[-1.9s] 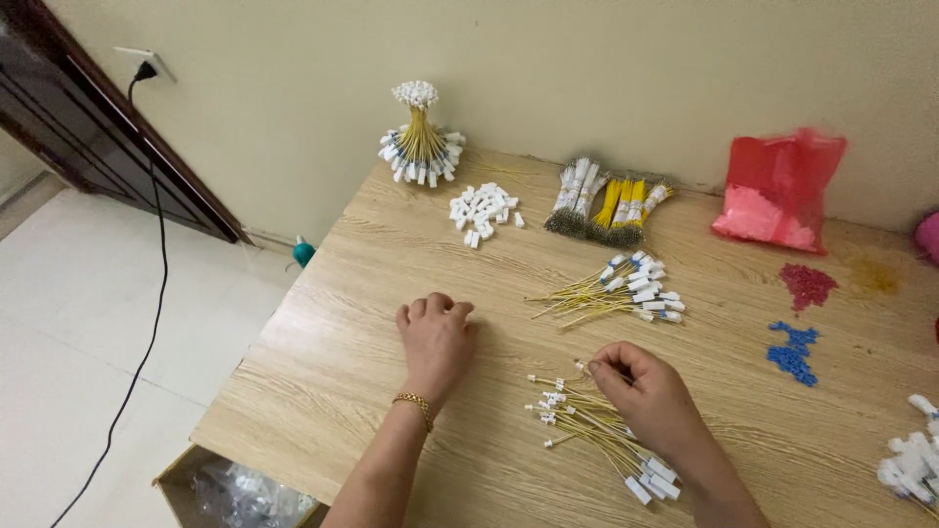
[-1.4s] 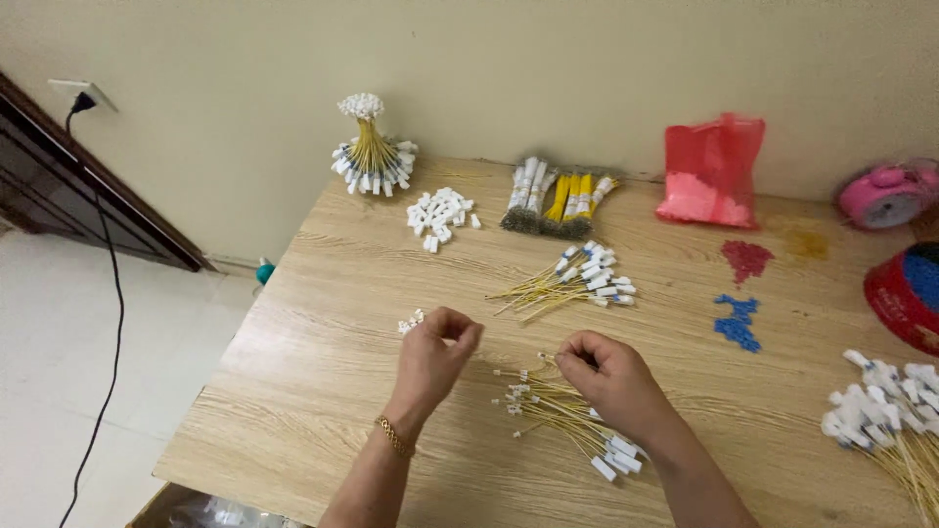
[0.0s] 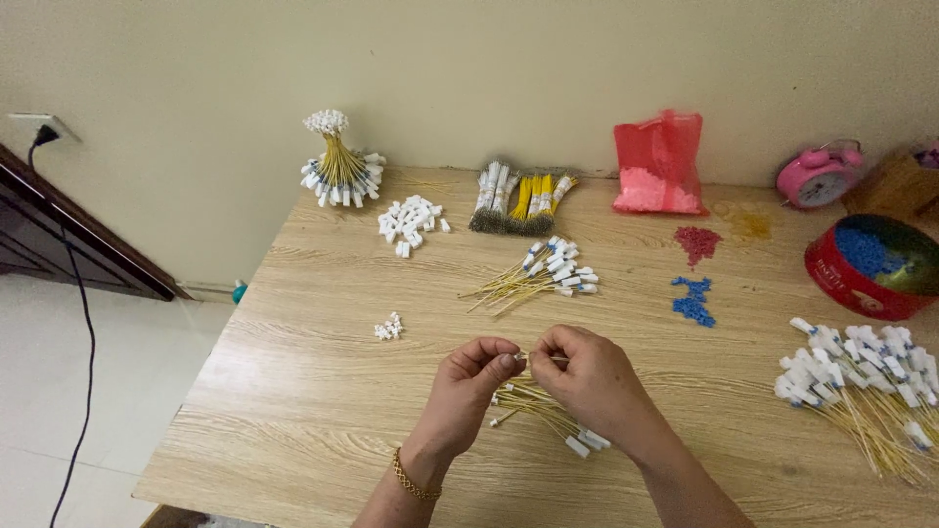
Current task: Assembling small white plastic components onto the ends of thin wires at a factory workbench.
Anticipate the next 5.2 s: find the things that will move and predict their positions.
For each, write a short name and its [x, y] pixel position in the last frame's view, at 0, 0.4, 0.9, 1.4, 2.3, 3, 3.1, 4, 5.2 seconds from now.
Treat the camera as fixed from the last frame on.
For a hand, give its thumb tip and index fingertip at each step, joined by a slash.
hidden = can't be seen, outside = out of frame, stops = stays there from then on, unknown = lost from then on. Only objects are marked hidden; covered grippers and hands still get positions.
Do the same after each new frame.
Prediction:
yellow wire with white plug: hidden hidden hidden [521, 301] [521, 346] [519, 348] [518, 349] [523, 352] [535, 351]
left hand: [509, 360]/[515, 354] [511, 360]/[516, 357] [488, 359]/[490, 345] [521, 300]/[513, 278] [515, 353]/[520, 352] [509, 349]/[514, 353] [509, 349]/[513, 355] [503, 350]/[509, 346] [407, 325]/[402, 324]
right hand: [535, 361]/[543, 361] [526, 360]/[535, 365] [535, 272]/[526, 268] [544, 306]/[535, 292] [527, 351]/[527, 350] stops

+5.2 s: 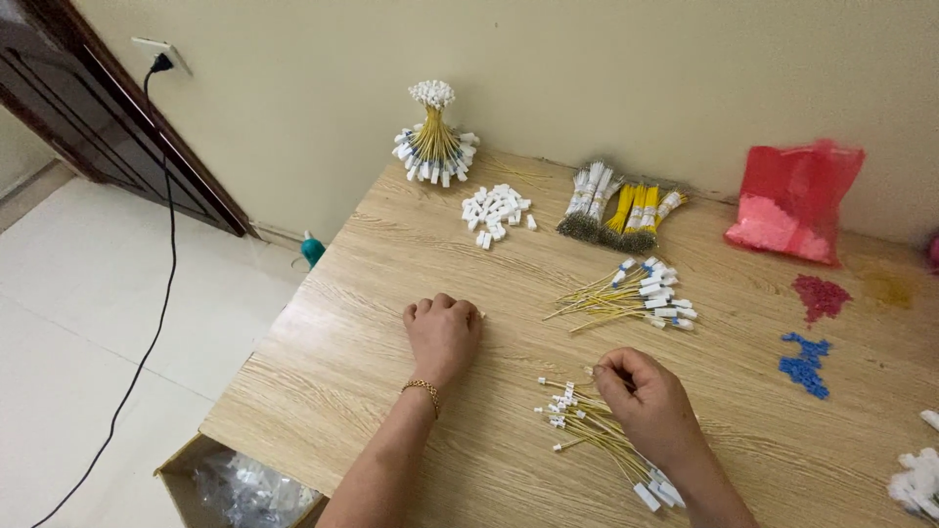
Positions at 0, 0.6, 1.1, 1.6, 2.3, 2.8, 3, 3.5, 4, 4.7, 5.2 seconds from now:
yellow wire with white plug: [613, 375] [629, 385] [638, 394] [639, 399] [642, 403] [642, 403] [640, 404] [639, 403] [635, 401] [622, 396] [622, 396]
left hand: [475, 316]/[470, 314] [536, 345]/[535, 339] [578, 377]/[586, 370] [580, 381]/[594, 384] [585, 386]/[596, 389] [586, 382]/[600, 391] [586, 383]/[597, 386] [586, 387]/[596, 378] [592, 389]/[599, 383] [560, 374]/[560, 365] [594, 343]/[584, 302]
right hand: [598, 374]/[602, 377] [621, 386]/[620, 395] [627, 396]/[631, 394] [622, 400]/[630, 398] [624, 402]/[631, 400] [625, 401]/[633, 402] [623, 403]/[629, 403] [621, 400]/[623, 400] [616, 396]/[621, 394] [639, 297]/[643, 284] [651, 323]/[662, 313]

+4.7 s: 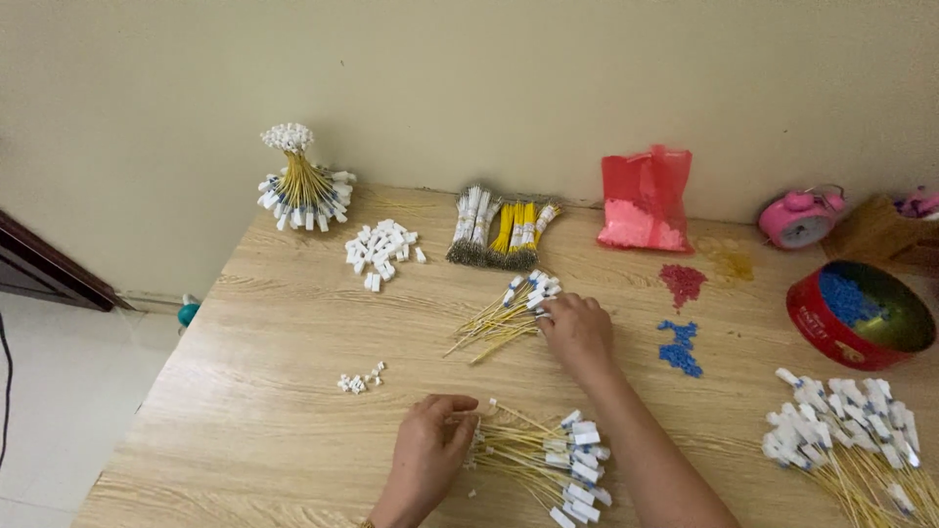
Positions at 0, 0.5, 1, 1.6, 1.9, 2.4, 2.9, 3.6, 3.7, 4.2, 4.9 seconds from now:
yellow wire with white plug: [514, 336] [510, 348] [556, 422] [511, 428] [515, 427] [511, 430] [532, 410] [533, 413] [536, 417] [545, 446] [551, 453]
left hand: [471, 420]/[471, 409] [487, 392]/[471, 351] [512, 432]/[512, 440] [503, 443]/[511, 435] [502, 437]/[506, 426] [497, 434]/[502, 423] [412, 376]/[393, 355] [452, 392]/[450, 389] [477, 414]/[476, 407] [492, 449]/[498, 434] [493, 448]/[501, 434]
right hand: [541, 319]/[544, 305] [546, 354]/[554, 343] [595, 446]/[610, 437] [523, 440]/[524, 430] [525, 438]/[526, 436] [523, 440]/[522, 436] [522, 415]/[523, 416] [523, 415]/[524, 417] [526, 421]/[526, 428] [528, 454]/[528, 456] [527, 453]/[536, 452]

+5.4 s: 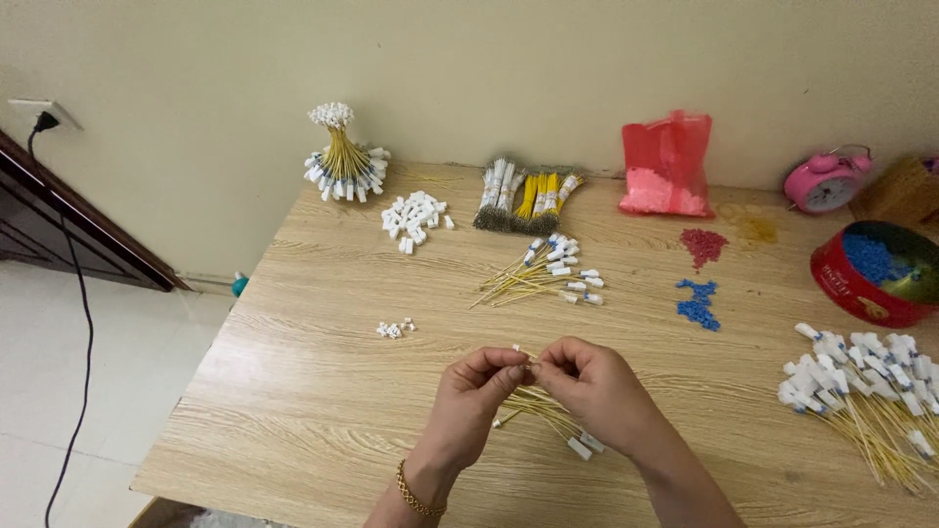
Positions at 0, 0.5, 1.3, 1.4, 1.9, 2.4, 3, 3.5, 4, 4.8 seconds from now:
yellow wire with white plug: hidden hidden hidden hidden [534, 282] [562, 349] [528, 357] [529, 353] [532, 353] [523, 358]
small white connector: [525, 368] [529, 364] [513, 346] [513, 346] [513, 346] hidden hidden hidden hidden hidden
left hand: [518, 370]/[524, 362] [518, 367]/[524, 360] [499, 361]/[501, 350] [500, 359]/[502, 348] [507, 345]/[506, 324] [554, 353]/[555, 363] [523, 364]/[523, 368] [520, 357]/[521, 359] [510, 353]/[515, 344] [503, 355]/[508, 358]
right hand: [539, 369]/[539, 375] [536, 364]/[538, 371] [571, 291]/[566, 283] [571, 291]/[563, 279] [566, 282]/[565, 263] [589, 368]/[578, 344] [538, 368]/[537, 356] [536, 365]/[538, 350] [543, 364]/[539, 358] [531, 369]/[532, 360]

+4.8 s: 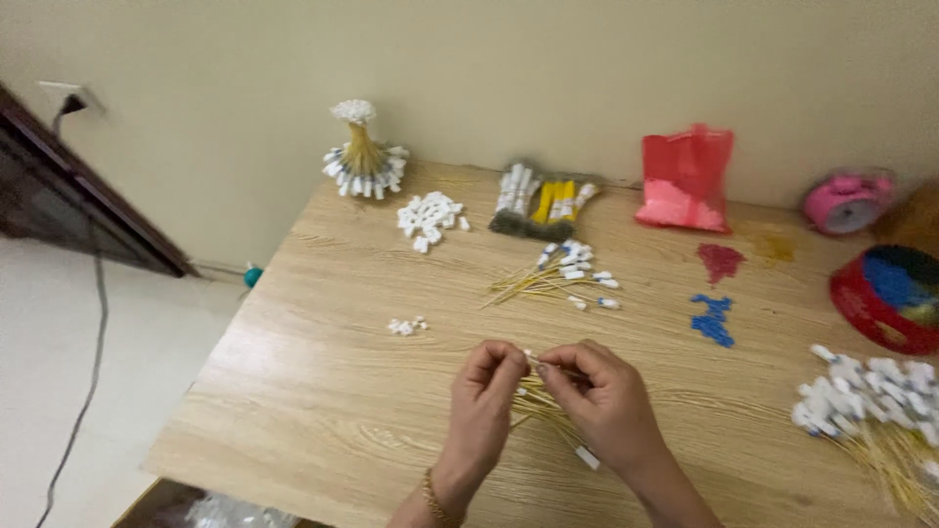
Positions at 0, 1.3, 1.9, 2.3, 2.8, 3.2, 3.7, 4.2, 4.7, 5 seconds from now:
yellow wire with white plug: [537, 362] [553, 359] [572, 377] [572, 379] [574, 380] [574, 382] [577, 384] [575, 385] [569, 377] [564, 370]
left hand: [518, 358]/[523, 361] [440, 332]/[437, 331] [519, 373]/[526, 362] [519, 375]/[528, 364] [518, 376]/[529, 367] [519, 377]/[529, 367] [521, 377]/[531, 369] [524, 380]/[533, 372] [528, 370]/[535, 366] [511, 368]/[513, 356]
right hand: [547, 373]/[547, 364] [540, 358]/[539, 363] [552, 380]/[557, 383] [553, 383]/[559, 382] [553, 385]/[560, 384] [553, 387]/[559, 387] [557, 388]/[565, 388] [553, 387]/[560, 389] [549, 374]/[552, 377] [608, 303]/[613, 295]

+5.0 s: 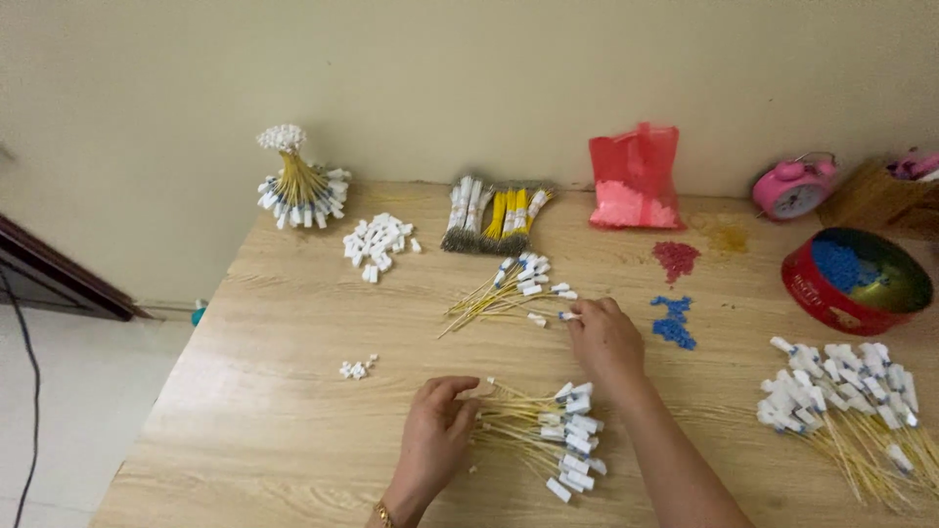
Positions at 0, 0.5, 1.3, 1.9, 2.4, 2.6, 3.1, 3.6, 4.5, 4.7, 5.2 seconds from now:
yellow wire with white plug: [537, 311] [538, 344] [494, 415] [494, 409] [495, 408] [520, 402] [519, 397] [522, 410] [536, 427] stops
left hand: [473, 400]/[475, 386] [529, 377]/[513, 333] [489, 410]/[495, 415] [485, 404]/[491, 397] [484, 411]/[488, 405] [431, 374]/[426, 365] [383, 362]/[374, 360] [463, 398]/[464, 392] [477, 408]/[490, 411] [477, 408]/[493, 411] [484, 413]/[499, 414]
right hand: [569, 318]/[575, 308] [559, 351]/[564, 333] [508, 417]/[506, 403] [512, 411]/[515, 405] [513, 408]/[515, 402] [517, 405]/[519, 402] [515, 395]/[514, 400] [518, 409]/[517, 415] [520, 423]/[528, 422] stops

